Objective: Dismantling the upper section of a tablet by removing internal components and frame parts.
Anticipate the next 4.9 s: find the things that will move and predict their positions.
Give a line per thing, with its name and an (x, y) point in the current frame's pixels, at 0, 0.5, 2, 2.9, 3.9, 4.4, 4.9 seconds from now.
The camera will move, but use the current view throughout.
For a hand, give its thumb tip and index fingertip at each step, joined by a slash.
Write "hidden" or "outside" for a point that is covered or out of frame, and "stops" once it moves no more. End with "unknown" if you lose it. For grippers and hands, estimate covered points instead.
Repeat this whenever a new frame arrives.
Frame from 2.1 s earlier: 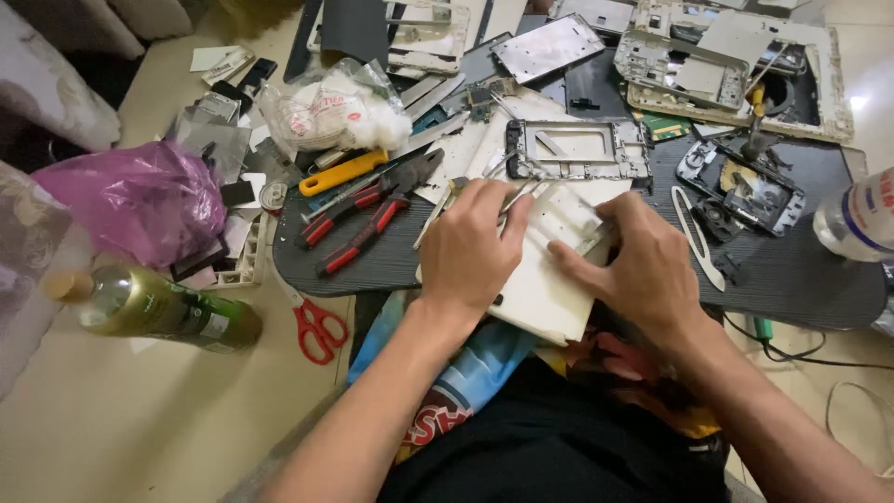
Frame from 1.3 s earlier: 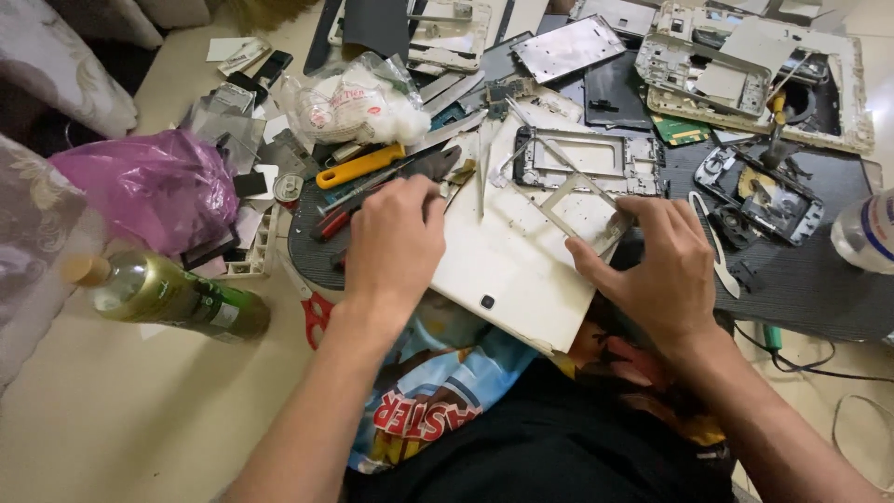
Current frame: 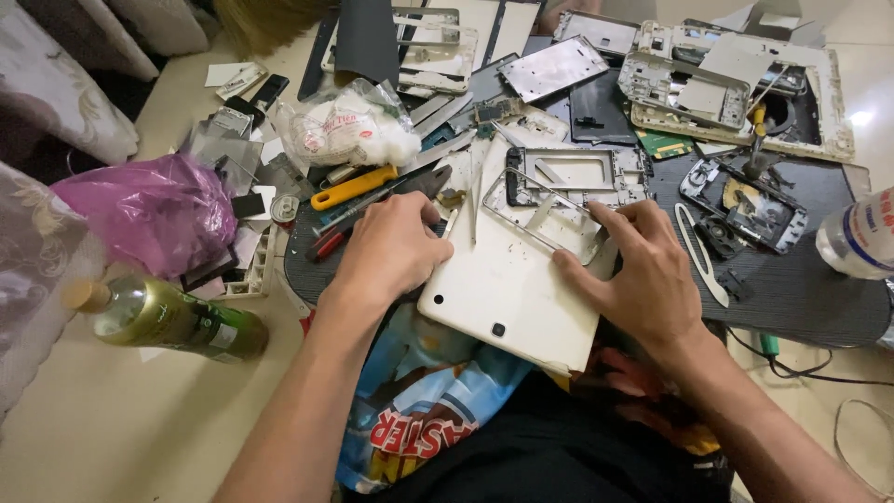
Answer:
slim metal tweezers: (447, 224) (470, 194) (507, 219) (524, 185) (541, 201) stops
left hand: (439, 248)/(433, 225) (480, 208)/(479, 189) (511, 219)/(499, 208) (537, 186)/(530, 182) (549, 197)/(542, 202) (538, 193)/(536, 198) (538, 195)/(537, 202)
right hand: (556, 254)/(591, 207) (584, 229)/(594, 213) (541, 263)/(554, 252) (554, 242)/(587, 206) (551, 250)/(577, 213) stops

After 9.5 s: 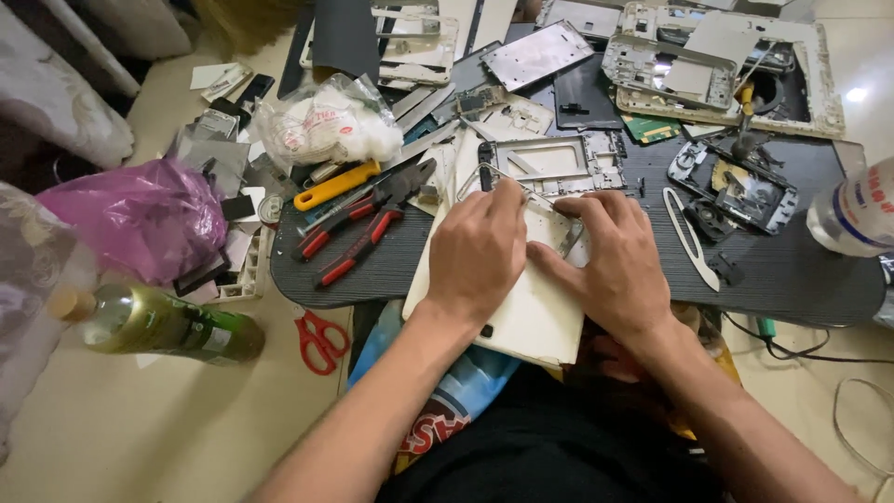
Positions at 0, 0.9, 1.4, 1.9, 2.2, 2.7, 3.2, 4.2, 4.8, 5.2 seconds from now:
slim metal tweezers: (513, 184) (514, 184) (525, 196) (500, 180) (490, 167) (508, 167) (509, 171) (514, 171) stops
left hand: (519, 207)/(519, 204) (520, 208)/(518, 207) (543, 214)/(522, 178) (531, 180)/(524, 191) (515, 177)/(505, 179) (534, 172)/(523, 182) (533, 171)/(527, 186) (536, 176)/(528, 187) (531, 175)/(523, 187) (541, 173)/(534, 187)
right hand: (536, 247)/(557, 207) (537, 245)/(559, 206) (551, 217)/(544, 203) (541, 215)/(568, 201) (527, 239)/(562, 202) stops

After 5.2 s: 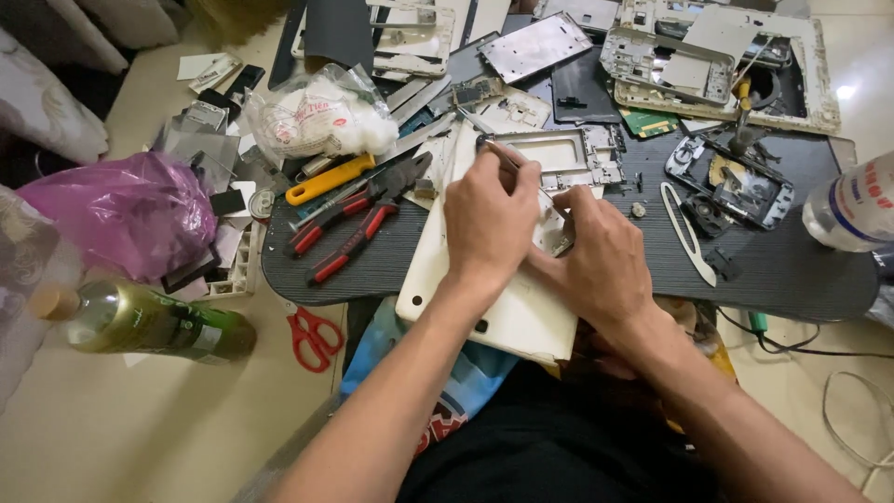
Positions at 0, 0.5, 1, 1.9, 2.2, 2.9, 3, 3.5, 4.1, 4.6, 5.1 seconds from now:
thin silver phone frame: (543, 214) (544, 213) (545, 211) (545, 202) (547, 203) (547, 210) (546, 210) (543, 205) (538, 187) (532, 188) (559, 172)
slim metal tweezers: (511, 162) (510, 162) (519, 161) (524, 169) (519, 169) (518, 174) (517, 175) (503, 165) (505, 177) (414, 173) (411, 188)
left hand: (536, 166)/(529, 180) (530, 161)/(523, 179) (539, 159)/(536, 182) (550, 177)/(543, 192) (543, 174)/(536, 190) (547, 178)/(535, 195) (544, 174)/(537, 193) (540, 167)/(531, 180) (537, 178)/(525, 178) (428, 168)/(430, 160) (463, 183)/(453, 173)
right hand: (516, 237)/(557, 205) (515, 237)/(556, 204) (514, 238)/(559, 203) (525, 253)/(549, 194) (523, 251)/(549, 192) (523, 250)/(550, 192) (526, 251)/(551, 193) (520, 249)/(549, 189) (541, 216)/(578, 176) (540, 225)/(581, 188) (583, 190)/(605, 221)

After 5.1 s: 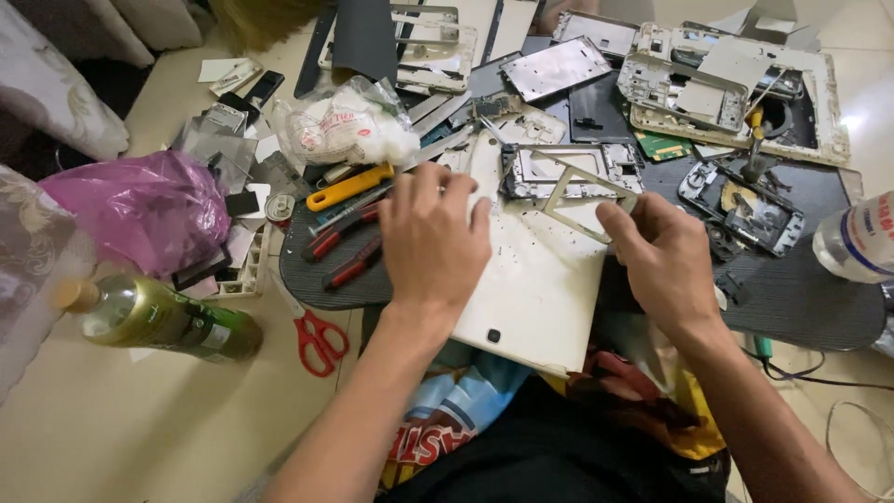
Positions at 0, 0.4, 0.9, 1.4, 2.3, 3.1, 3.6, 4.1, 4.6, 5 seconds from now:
thin silver phone frame: (573, 193) (577, 191) (579, 179) (606, 169) (593, 184) (553, 203) stops
slim metal tweezers: (433, 201) (430, 212) (426, 226) stops
silver and black phone midframe: (571, 172) (571, 172) (581, 165) (591, 168) stops
left hand: (480, 199)/(471, 189) (496, 197)/(478, 190) (554, 260)/(556, 265) (475, 190)/(486, 195) (474, 200)/(470, 206) (573, 200)/(570, 210) (575, 202)/(569, 209) (572, 201)/(574, 209) (576, 200)/(582, 213) (568, 197)/(574, 209)
right hand: (596, 212)/(616, 243) (626, 196)/(608, 227) (638, 186)/(619, 204) (667, 187)/(642, 207) (653, 188)/(627, 211) (601, 215)/(589, 251) stops

